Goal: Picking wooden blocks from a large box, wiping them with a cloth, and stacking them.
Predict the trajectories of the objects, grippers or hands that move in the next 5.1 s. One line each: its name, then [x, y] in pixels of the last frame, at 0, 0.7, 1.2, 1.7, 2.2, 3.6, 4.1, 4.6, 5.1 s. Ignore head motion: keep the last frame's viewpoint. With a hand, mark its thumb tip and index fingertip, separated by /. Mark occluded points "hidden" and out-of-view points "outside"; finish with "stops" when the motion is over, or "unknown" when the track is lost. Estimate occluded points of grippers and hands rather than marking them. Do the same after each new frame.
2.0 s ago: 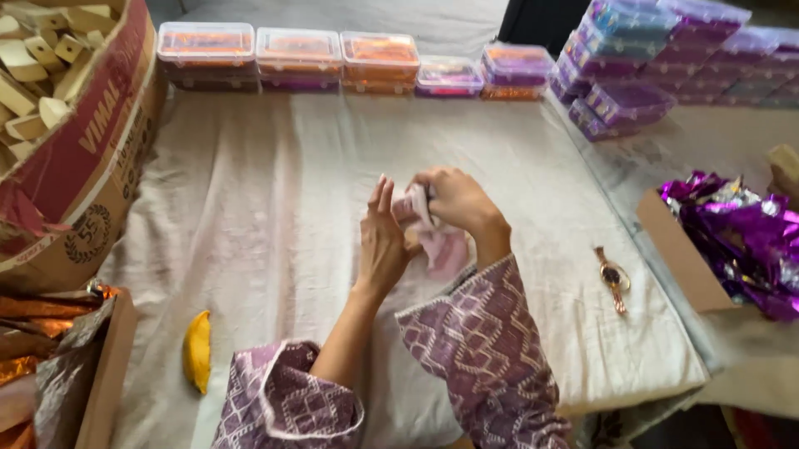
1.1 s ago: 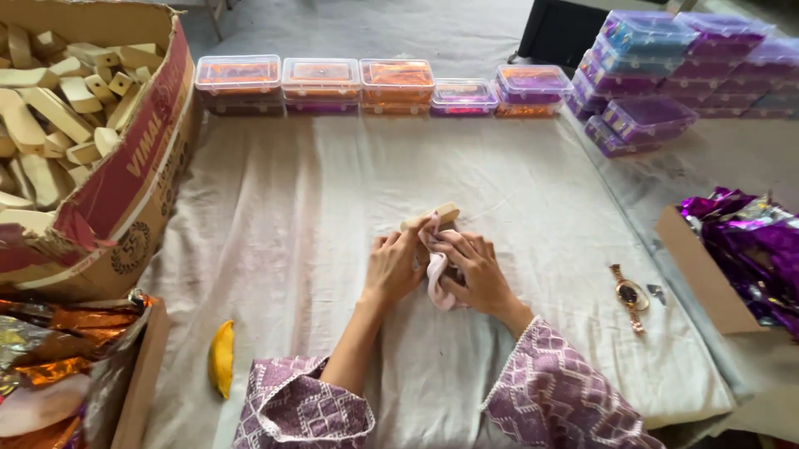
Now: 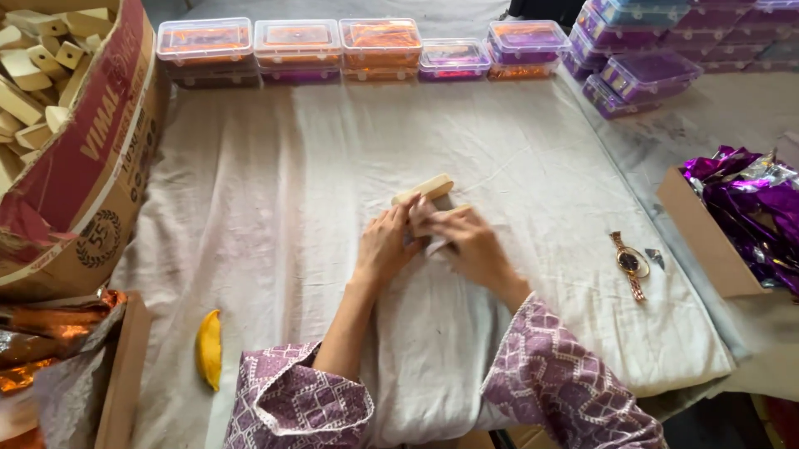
right hand: [441, 248]/[429, 227] [444, 240]/[445, 221] [429, 247]/[423, 221] [432, 244]/[420, 219] [432, 247]/[426, 234] [425, 237]/[416, 216] [431, 236]/[424, 226] stops

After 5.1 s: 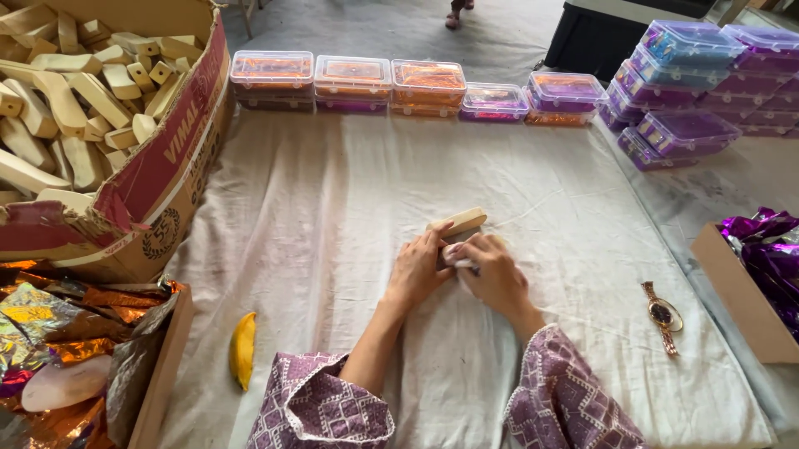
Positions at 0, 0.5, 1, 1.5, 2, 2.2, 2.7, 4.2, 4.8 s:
pink cloth: [463, 259] [464, 262] [472, 264] [482, 264] [492, 265] [479, 267] [468, 264] [469, 266] [471, 260]
left hand: [453, 270]/[447, 220] [451, 271]/[450, 220] [454, 272]/[450, 222] [455, 271]/[450, 222] [456, 272]/[449, 223] [456, 273]/[450, 224] [451, 269]/[450, 226] [446, 267]/[448, 228] [455, 267]/[446, 239]
right hand: [460, 263]/[457, 254] [457, 266]/[452, 256] [465, 262]/[460, 252] [474, 259]/[467, 250] [482, 255]/[481, 245] [468, 263]/[462, 256] [460, 265]/[456, 254] [454, 269]/[444, 262] [469, 257]/[461, 245]

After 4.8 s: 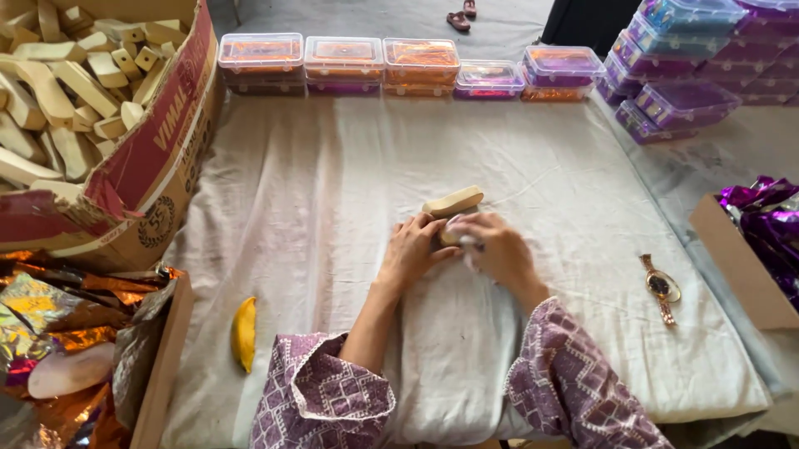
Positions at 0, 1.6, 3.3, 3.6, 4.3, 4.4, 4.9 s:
pink cloth: [469, 242] [529, 245] [529, 245] [529, 245] [529, 245] [529, 245] [532, 256]
curved wooden block: [466, 232] [468, 238] [468, 238] [468, 238] [468, 238] [468, 238] [481, 247]
left hand: [453, 250]/[444, 222] [494, 410]/[508, 403] unknown
right hand: [467, 240]/[459, 227] [525, 380]/[518, 361] unknown

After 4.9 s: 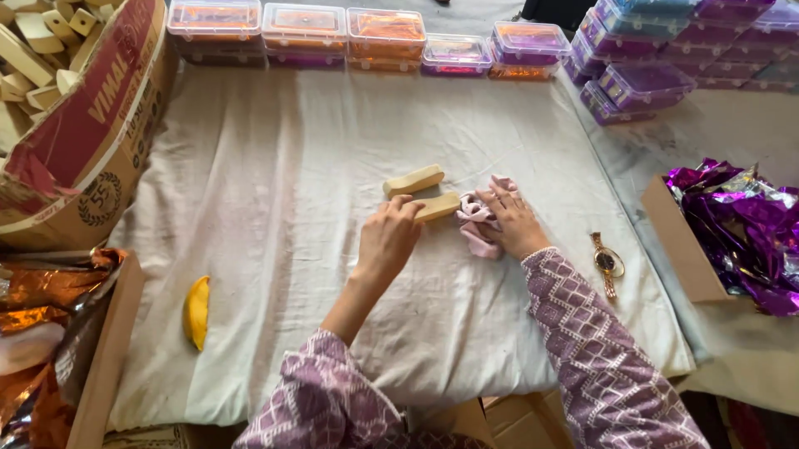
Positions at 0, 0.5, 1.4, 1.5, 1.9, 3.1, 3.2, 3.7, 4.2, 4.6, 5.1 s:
pink cloth: [484, 218] [424, 230] [444, 222] [445, 221] [445, 213] [440, 220] [434, 223] [427, 218] [438, 219] stops
left hand: [420, 227]/[417, 207] [403, 232]/[402, 194] [410, 231]/[402, 203] stops
right hand: [476, 227]/[478, 191] [428, 236]/[411, 209] [452, 221]/[443, 202] [449, 221]/[442, 201] [452, 218]/[446, 197] [448, 220]/[445, 198] [435, 229]/[432, 200] [439, 207]/[429, 193] [447, 216]/[441, 198] [447, 218]/[438, 197] [449, 218]/[445, 206]

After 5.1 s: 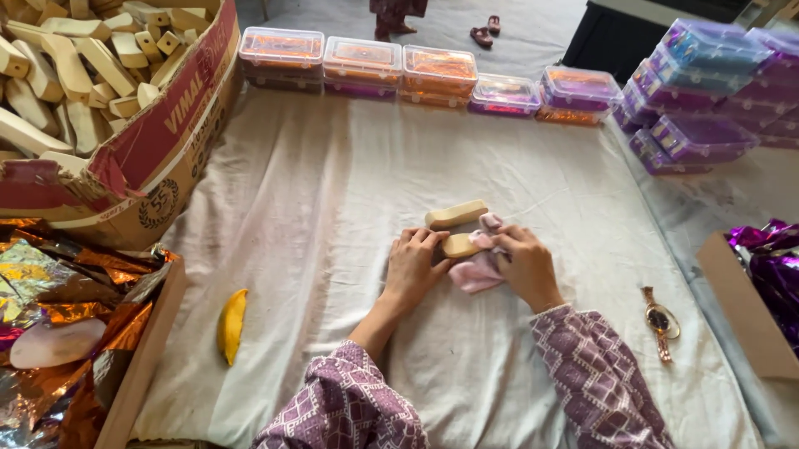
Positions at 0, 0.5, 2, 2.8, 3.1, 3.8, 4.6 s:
pink cloth: [481, 256] [478, 260] [483, 252] [478, 258] [466, 267] [485, 267] [465, 264]
right hand: [492, 254]/[487, 242] [476, 254]/[482, 248] [483, 252]/[482, 231] [477, 259]/[471, 240] [464, 265]/[457, 245] [483, 253]/[479, 238] [463, 267]/[457, 245]

